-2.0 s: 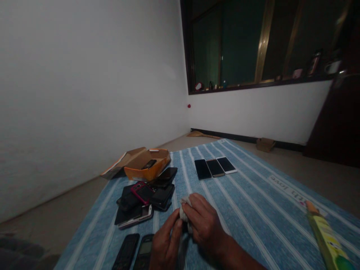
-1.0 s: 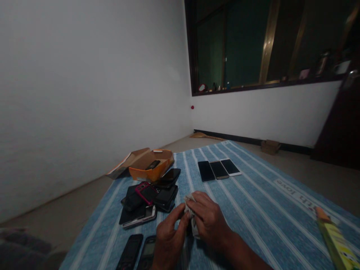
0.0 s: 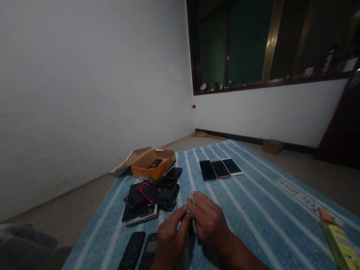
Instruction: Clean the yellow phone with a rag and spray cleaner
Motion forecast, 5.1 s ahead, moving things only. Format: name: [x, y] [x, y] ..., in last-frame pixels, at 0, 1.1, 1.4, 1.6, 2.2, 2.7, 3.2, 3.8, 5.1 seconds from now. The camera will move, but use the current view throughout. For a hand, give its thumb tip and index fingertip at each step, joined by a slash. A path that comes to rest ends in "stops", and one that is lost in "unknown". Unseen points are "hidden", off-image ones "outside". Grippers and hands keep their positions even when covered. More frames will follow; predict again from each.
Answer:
yellow smartphone: [191, 224] [193, 212] [193, 209] [193, 208] [200, 206] [199, 216] [207, 207] [207, 208] [203, 211]
light grey rag: [191, 211] [203, 214] [204, 219] [204, 224] [212, 215] [207, 205] [195, 213] [199, 207] [217, 211]
left hand: [191, 214]/[194, 207] [189, 214]/[193, 208] [188, 213]/[192, 207] [188, 213]/[192, 207] [193, 218]/[197, 210] [192, 229]/[197, 227] [193, 220]/[198, 218] stops
right hand: [196, 210]/[185, 202] [205, 201]/[194, 191] [203, 206]/[193, 199] [203, 211]/[192, 205] [213, 201]/[203, 198] [209, 206]/[202, 206] [198, 218]/[191, 211] [205, 215]/[195, 207] [218, 198]/[210, 191]

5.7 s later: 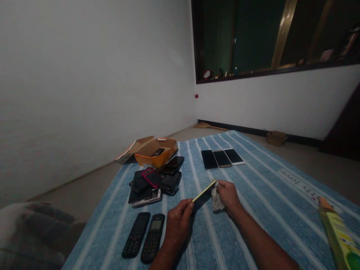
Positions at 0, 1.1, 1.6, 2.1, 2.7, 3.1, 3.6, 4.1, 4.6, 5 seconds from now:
yellow smartphone: [204, 196] [201, 198] [199, 201] [214, 186] [197, 200] [197, 201] [198, 200] [208, 191] stops
light grey rag: [217, 197] [202, 194] [201, 185] [194, 198] [196, 200] [199, 199] [200, 196] [198, 196] stops
right hand: [216, 186]/[210, 183] [207, 193]/[197, 188] [201, 187]/[195, 186] [197, 205]/[188, 202] [203, 201]/[192, 200] [205, 198]/[196, 198] [208, 199]/[197, 196] [201, 205]/[191, 198] [200, 204]/[189, 199] [203, 202]/[190, 197]

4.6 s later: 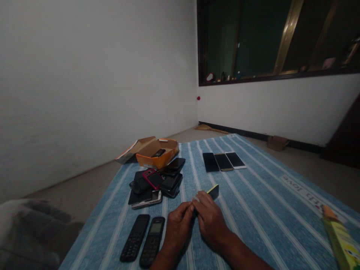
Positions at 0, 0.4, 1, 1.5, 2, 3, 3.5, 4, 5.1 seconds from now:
yellow smartphone: [210, 194] [209, 195] [211, 193] [210, 194] [202, 201] [201, 203] [201, 203] [201, 203] [206, 198]
light grey rag: [196, 200] [197, 199] [198, 199] [198, 198] [204, 193] [205, 194] [206, 192] [207, 194] [219, 196]
right hand: [202, 208]/[190, 202] [204, 206]/[192, 200] [202, 207]/[191, 202] [203, 205]/[192, 201] [209, 202]/[197, 197] [211, 200]/[200, 197] [210, 201]/[198, 197] [212, 198]/[201, 195] [219, 184]/[215, 179]

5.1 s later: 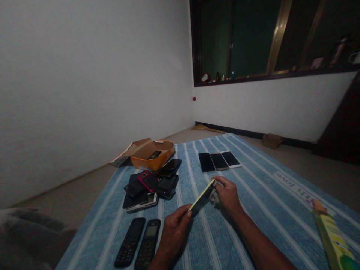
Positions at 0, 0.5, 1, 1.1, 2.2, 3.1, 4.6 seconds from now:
yellow smartphone: [202, 199] [197, 201] [190, 214] [192, 213] [196, 205] [195, 203] [195, 206]
light grey rag: [214, 196] [204, 187] [191, 196] [191, 195] [201, 187] [202, 212] [203, 217]
left hand: [191, 212]/[195, 208] [191, 214]/[197, 208] [191, 204]/[195, 201] [193, 203]/[196, 199] [193, 205]/[196, 201] stops
right hand: [215, 184]/[210, 180] [210, 192]/[197, 187] [194, 204]/[182, 206] [195, 202]/[184, 203] [206, 196]/[193, 190] [201, 196]/[194, 194] [199, 202]/[193, 200]

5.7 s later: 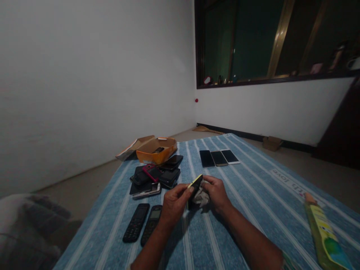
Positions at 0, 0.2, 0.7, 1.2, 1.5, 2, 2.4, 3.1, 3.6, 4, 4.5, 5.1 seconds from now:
yellow smartphone: [195, 191] [194, 190] [195, 191] [194, 197] [192, 197] [188, 199] [190, 198] [192, 191] [194, 190] [191, 194] [189, 198] [191, 195]
light grey rag: [201, 198] [200, 197] [202, 196] [195, 182] [191, 183] [188, 184] [188, 184] [196, 177] [203, 175] [194, 179] stops
left hand: [193, 189]/[195, 190] [192, 189]/[195, 191] [192, 190]/[195, 190] [194, 192]/[195, 197] [193, 191]/[193, 198] [188, 191]/[190, 195] [189, 190]/[191, 193] stops
right hand: [200, 184]/[195, 180] [200, 184]/[195, 181] [200, 182]/[196, 177] [201, 180]/[192, 173] [199, 186]/[185, 183] [192, 192]/[183, 191] [195, 192]/[183, 191] [200, 184]/[190, 183] [208, 181]/[198, 179] [198, 185]/[187, 184] [193, 190]/[183, 186] [199, 185]/[188, 187]

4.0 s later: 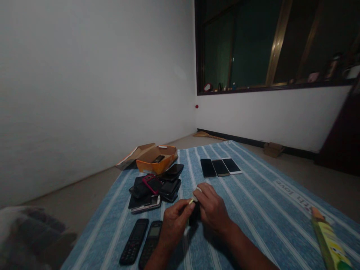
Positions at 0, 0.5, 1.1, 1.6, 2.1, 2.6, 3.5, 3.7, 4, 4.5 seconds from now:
light grey rag: [197, 193] [194, 195] [196, 196] [197, 193] [203, 206] [203, 212] [201, 198] [199, 201] [197, 202] [197, 202]
right hand: [201, 199]/[190, 199] [196, 206]/[186, 202] [202, 200]/[191, 202] [202, 201]/[192, 199] [203, 192]/[197, 193] [198, 199]/[195, 201] [207, 202]/[201, 203] [206, 205]/[200, 207] [201, 207]/[196, 209] [202, 207]/[196, 208]

